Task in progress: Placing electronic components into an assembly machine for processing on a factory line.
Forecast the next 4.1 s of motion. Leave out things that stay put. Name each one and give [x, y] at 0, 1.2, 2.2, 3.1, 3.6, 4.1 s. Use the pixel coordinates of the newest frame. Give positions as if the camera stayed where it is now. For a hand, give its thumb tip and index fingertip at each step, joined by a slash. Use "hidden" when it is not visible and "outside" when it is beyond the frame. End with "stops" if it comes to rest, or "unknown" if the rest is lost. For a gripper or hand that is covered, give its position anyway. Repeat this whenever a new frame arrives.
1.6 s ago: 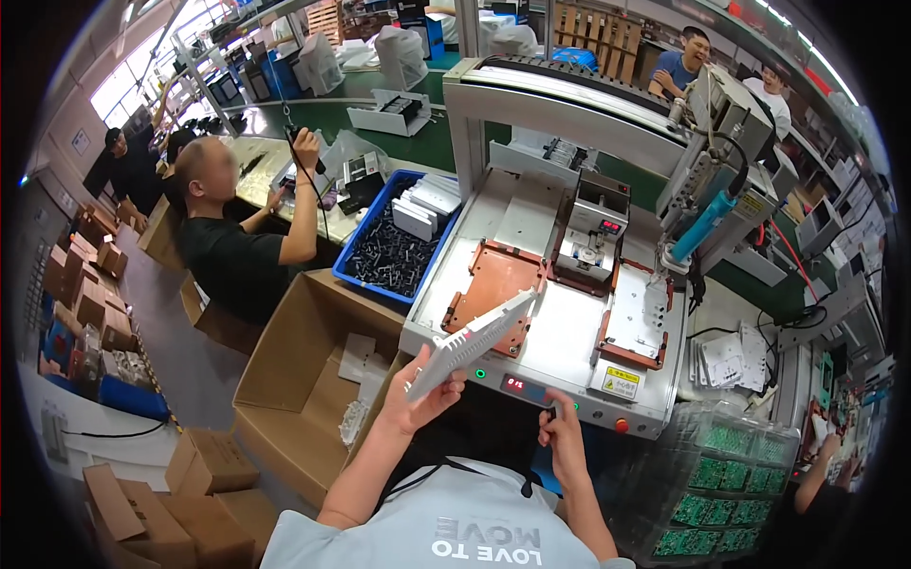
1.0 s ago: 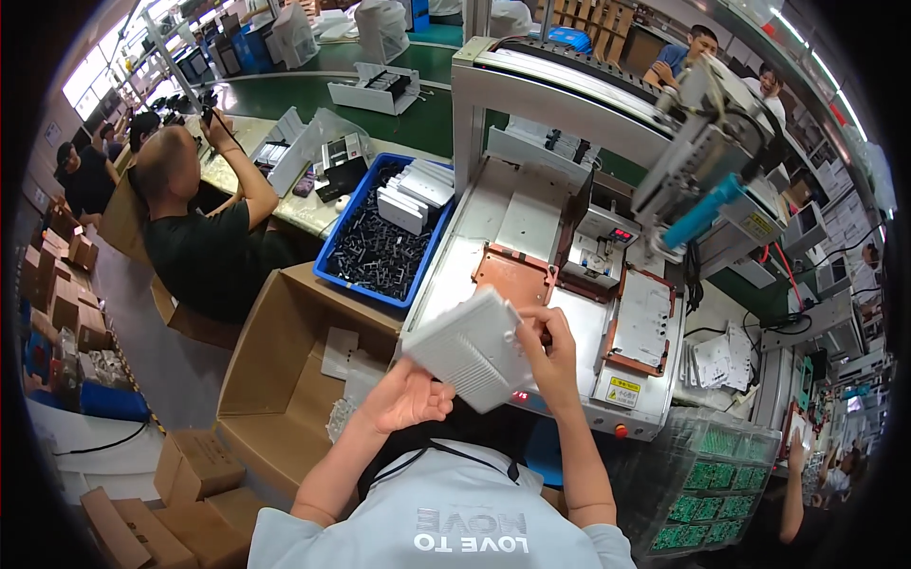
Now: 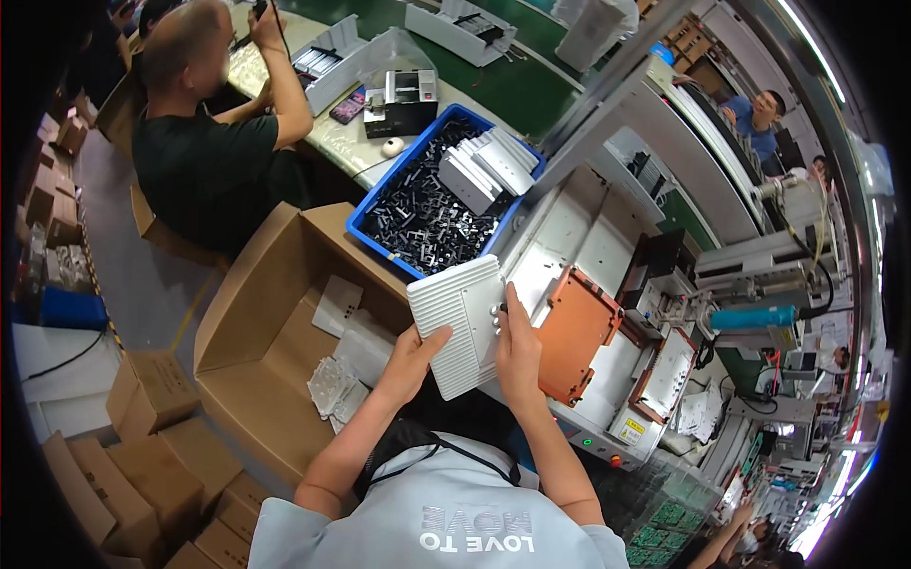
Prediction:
white ribbed plastic housing: [458, 324] [363, 297] [429, 265] [569, 416] [620, 422] [647, 441]
small white cover plate: [463, 185] [459, 171] [485, 278] [569, 449] [610, 423] hidden
left hand: [444, 329]/[453, 315] [353, 306]/[359, 297] [412, 252]/[416, 241] [566, 386]/[563, 373] [588, 391]/[583, 377] [586, 441]/[616, 445]
right hand: [504, 314]/[513, 286] [470, 203]/[480, 166] [522, 311]/[506, 259] [598, 450]/[579, 434] [604, 442]/[609, 424] [651, 420]/[630, 412]

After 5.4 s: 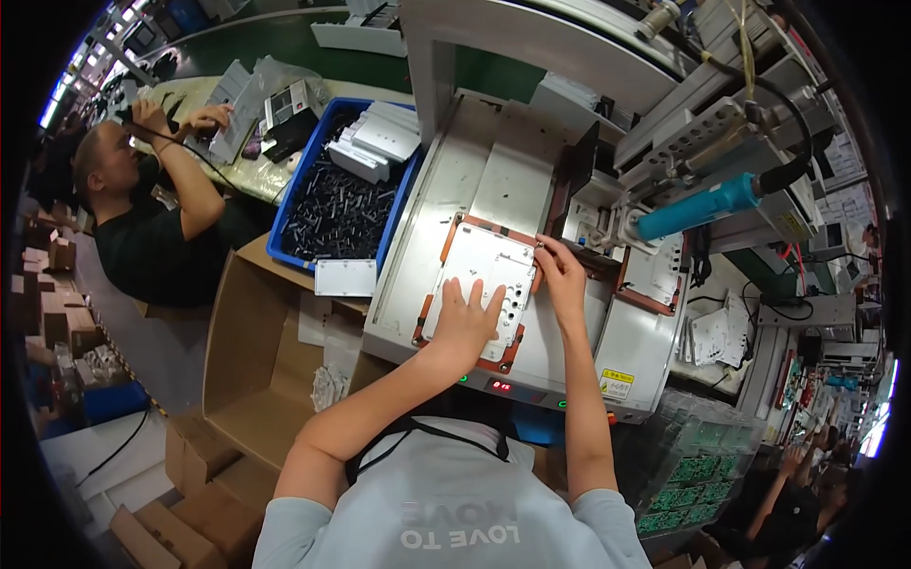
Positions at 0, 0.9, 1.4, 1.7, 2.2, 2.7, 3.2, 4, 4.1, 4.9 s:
white ribbed plastic housing: [480, 289] [504, 227] stops
white ribbed plastic housing: [313, 320] [313, 320] [313, 320] [313, 320] [313, 320] [313, 320] [312, 311] [217, 319] [216, 316] [220, 308]
small white cover plate: [346, 277] [346, 277] [353, 283] [358, 291] [337, 281] [373, 225] [357, 231] [319, 248] stops
small black plastic clip: hidden hidden hidden hidden hidden hidden hidden [336, 210] [326, 206] [275, 265]
left hand: [491, 333]/[501, 286] [324, 280]/[320, 276] [339, 281]/[340, 290] [350, 287]/[333, 297] [348, 291]/[339, 303] [342, 354]/[338, 355] [326, 334]/[328, 336] [257, 356]/[251, 343] [261, 352]/[257, 336] [295, 337]/[273, 321]
right hand: [540, 254]/[540, 237] [546, 362]/[547, 354] [465, 380]/[473, 392] [380, 350]/[391, 352] [365, 284]/[369, 281] [394, 219]/[405, 204] [390, 225]/[396, 211] [337, 214]/[343, 211] [333, 208]/[341, 205] [281, 281]/[294, 281]

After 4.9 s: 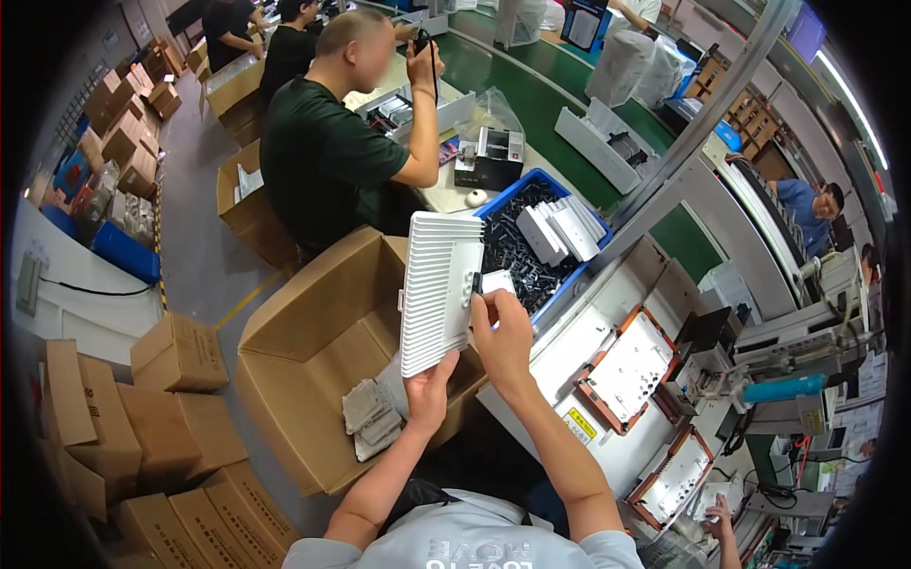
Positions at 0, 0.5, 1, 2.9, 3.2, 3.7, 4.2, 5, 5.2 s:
white ribbed plastic housing: [441, 292] [397, 288] [425, 291] [646, 508] [650, 496] [656, 477] [676, 473] [693, 485] [678, 477]
white ribbed plastic housing: [675, 479] [675, 479] [675, 479] [675, 479] [671, 476] [693, 479] [703, 491] [715, 503] [715, 503]
small white cover plate: [497, 284] [495, 293] [476, 291] hidden hidden hidden hidden hidden hidden
small black plastic clip: [477, 283] [428, 301] hidden hidden hidden hidden hidden hidden hidden
left hand: [450, 354]/[435, 327] [401, 343]/[390, 321] [410, 336]/[414, 323] [603, 500]/[604, 482] [610, 489]/[607, 472] [621, 474]/[619, 456] [649, 477]/[645, 457] [663, 491]/[694, 463] [645, 508]/[677, 489]
right hand: [476, 300]/[485, 308] [487, 299]/[506, 282] [509, 299]/[497, 287] [700, 469]/[700, 469] [699, 460]/[697, 456] [686, 486]/[695, 489] [705, 516]/[703, 520] [689, 497]/[686, 495] [680, 489]/[673, 489]

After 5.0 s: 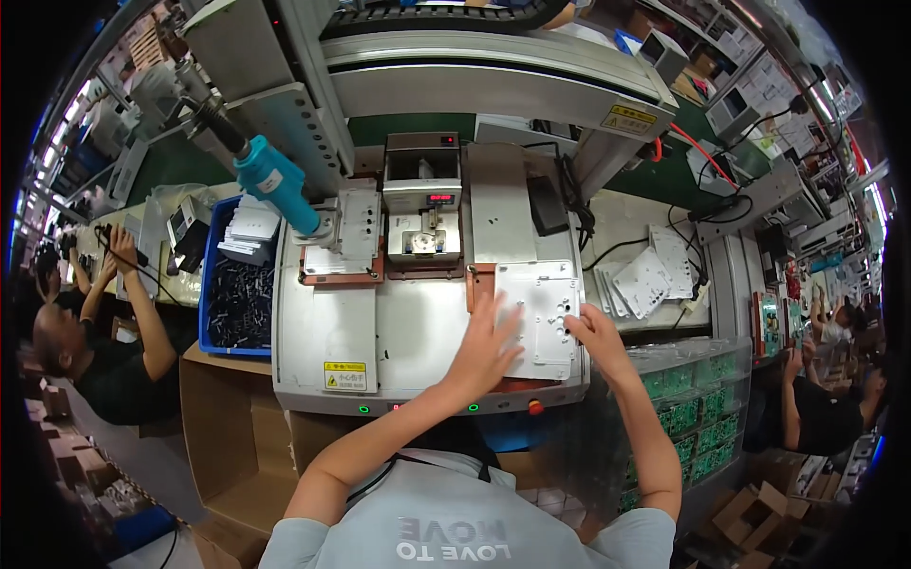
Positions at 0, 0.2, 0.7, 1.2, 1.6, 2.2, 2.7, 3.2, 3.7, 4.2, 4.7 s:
white ribbed plastic housing: [532, 320] [514, 324] [510, 322] [510, 323] [518, 321] [505, 294] stops
white ribbed plastic housing: hidden hidden hidden hidden hidden hidden [320, 457] [326, 458] [255, 454] [211, 472] [239, 459]
left hand: [516, 347]/[511, 298] [525, 371]/[536, 330] [519, 372]/[536, 331] [516, 369]/[537, 335] [522, 367]/[537, 335] [269, 418]/[269, 408] [316, 465]/[313, 469] [325, 469]/[328, 473] [258, 472]/[257, 462] [189, 454]/[200, 445] [219, 448]/[226, 440]
right hand: [566, 322]/[564, 321] [548, 322]/[548, 325] [558, 278]/[558, 272] [548, 283]/[554, 275] [554, 377]/[557, 372] [490, 401]/[494, 405] [365, 470]/[370, 468] [294, 463]/[294, 460] [296, 442]/[296, 435] [392, 376]/[406, 368] [379, 265]/[398, 269]

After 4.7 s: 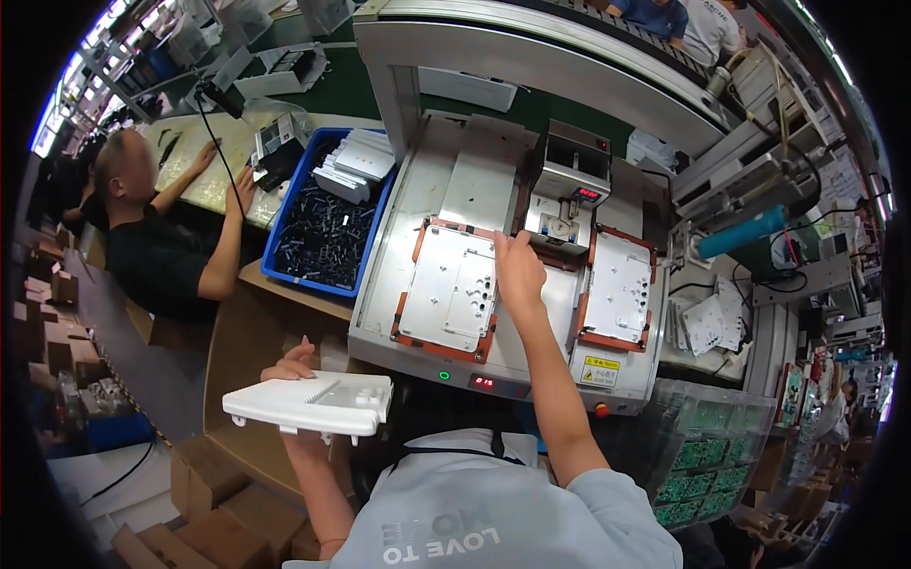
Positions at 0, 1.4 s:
white ribbed plastic housing: [451, 289] [702, 315]
white ribbed plastic housing: [309, 403] [266, 383]
left hand: [288, 386]/[294, 378] [240, 347]/[244, 338]
right hand: [500, 238]/[512, 247] [698, 340]/[702, 337]

